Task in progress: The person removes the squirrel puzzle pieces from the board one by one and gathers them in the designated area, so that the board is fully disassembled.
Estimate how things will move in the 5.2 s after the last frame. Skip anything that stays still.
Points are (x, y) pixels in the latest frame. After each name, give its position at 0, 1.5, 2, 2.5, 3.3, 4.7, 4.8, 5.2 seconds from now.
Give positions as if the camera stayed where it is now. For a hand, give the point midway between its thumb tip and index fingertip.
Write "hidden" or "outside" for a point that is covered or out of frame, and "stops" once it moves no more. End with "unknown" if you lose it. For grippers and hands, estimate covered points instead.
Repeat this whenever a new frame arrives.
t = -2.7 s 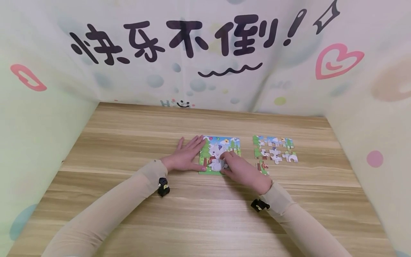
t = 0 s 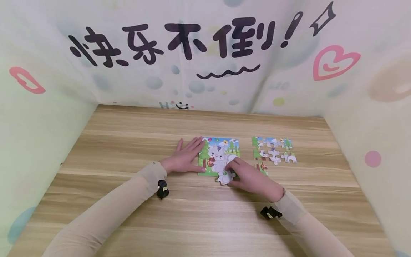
white squirrel body puzzle piece: (224, 176) (273, 172) (277, 171) (276, 172) hidden (280, 168) stops
right hand: (226, 177) (274, 174) (277, 174) (278, 173) (265, 165) (231, 167) stops

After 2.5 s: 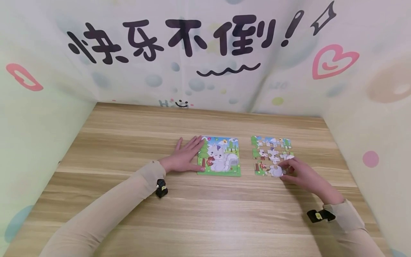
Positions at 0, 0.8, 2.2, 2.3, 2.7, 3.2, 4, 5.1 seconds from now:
green corner puzzle piece with squirrel tail: (234, 167) (234, 167) (233, 163) (233, 163) (232, 163) (234, 164) (242, 169) (292, 167)
right hand: (278, 173) (264, 165) (230, 166) (229, 166) (229, 167) (230, 167) (240, 172) (291, 167)

